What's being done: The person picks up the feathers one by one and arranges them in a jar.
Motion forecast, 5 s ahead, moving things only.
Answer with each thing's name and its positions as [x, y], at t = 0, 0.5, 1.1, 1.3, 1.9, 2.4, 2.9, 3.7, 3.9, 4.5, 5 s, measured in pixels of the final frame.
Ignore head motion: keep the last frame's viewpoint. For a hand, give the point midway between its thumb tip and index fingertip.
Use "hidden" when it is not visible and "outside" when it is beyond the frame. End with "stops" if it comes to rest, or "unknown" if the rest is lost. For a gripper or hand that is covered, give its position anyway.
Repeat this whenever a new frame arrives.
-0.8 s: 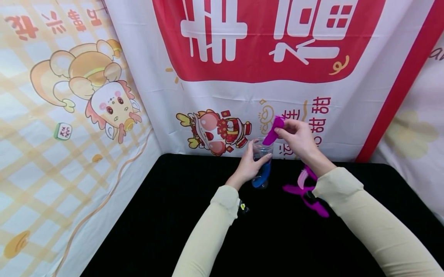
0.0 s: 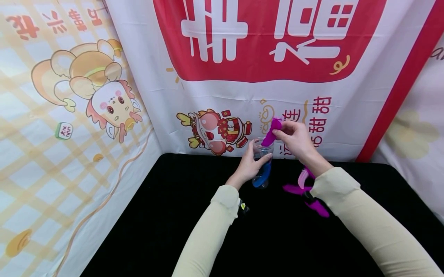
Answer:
magenta feather: [271, 133] [271, 135] [270, 135] [270, 135] [270, 136] [269, 136] [260, 176] stops
right hand: [269, 130] [268, 132] [268, 132] [267, 132] [267, 133] [266, 133] [267, 135] [271, 137] [275, 138] [282, 142] [291, 145]

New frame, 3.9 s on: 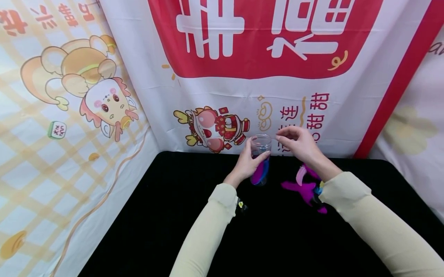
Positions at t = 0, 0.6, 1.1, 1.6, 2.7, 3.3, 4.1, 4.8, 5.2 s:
yellow feather: [322, 185] [322, 185] [322, 185] [322, 185] [322, 185] [322, 185] [322, 185] [322, 185] [330, 180]
right hand: [273, 136] [280, 140] [289, 142] [293, 146] [302, 151] [305, 156] [315, 164] [330, 169] [336, 170]

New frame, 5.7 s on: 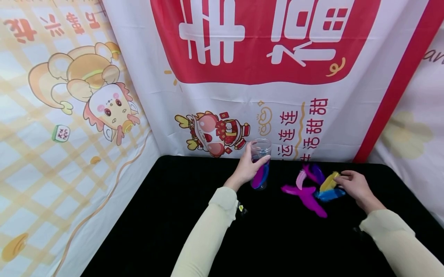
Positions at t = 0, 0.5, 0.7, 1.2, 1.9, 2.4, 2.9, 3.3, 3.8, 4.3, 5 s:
yellow feather: [330, 182] [329, 182] [329, 183] [330, 182] [328, 182] [328, 180] [329, 179] [330, 175] [330, 174] [330, 172] [328, 169]
right hand: [334, 175] [331, 176] [332, 176] [337, 176] [329, 177] [327, 178] [327, 176] [328, 171] [328, 169] [328, 167] [326, 163]

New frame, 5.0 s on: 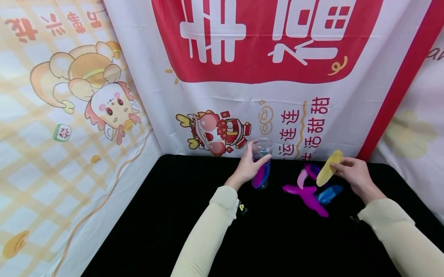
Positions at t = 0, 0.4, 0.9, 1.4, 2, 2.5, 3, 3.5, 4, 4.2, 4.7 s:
yellow feather: [330, 168] [327, 166] [324, 163] [321, 161] [317, 157] [315, 155] [309, 148] [306, 146] [301, 142] [299, 139] [296, 135]
right hand: [327, 162] [325, 160] [321, 158] [318, 154] [313, 151] [311, 149] [305, 144] [302, 141] [299, 137] [297, 135] [293, 131]

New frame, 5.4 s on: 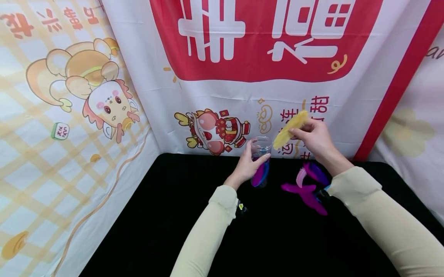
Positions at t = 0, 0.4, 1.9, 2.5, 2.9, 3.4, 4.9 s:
yellow feather: [291, 130] [286, 127] [271, 133] [262, 153] [258, 171] stops
right hand: [287, 127] [282, 124] [268, 130] [265, 135] [268, 136] [278, 139] [305, 163]

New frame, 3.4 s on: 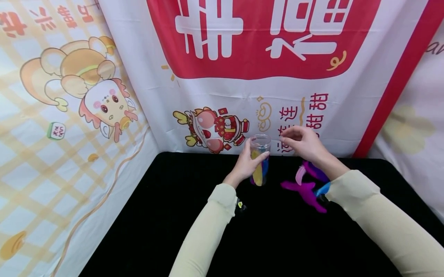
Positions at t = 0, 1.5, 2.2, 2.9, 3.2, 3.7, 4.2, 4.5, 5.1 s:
right hand: [277, 137] [304, 161] [303, 177] [302, 183] [301, 185] [299, 188] stops

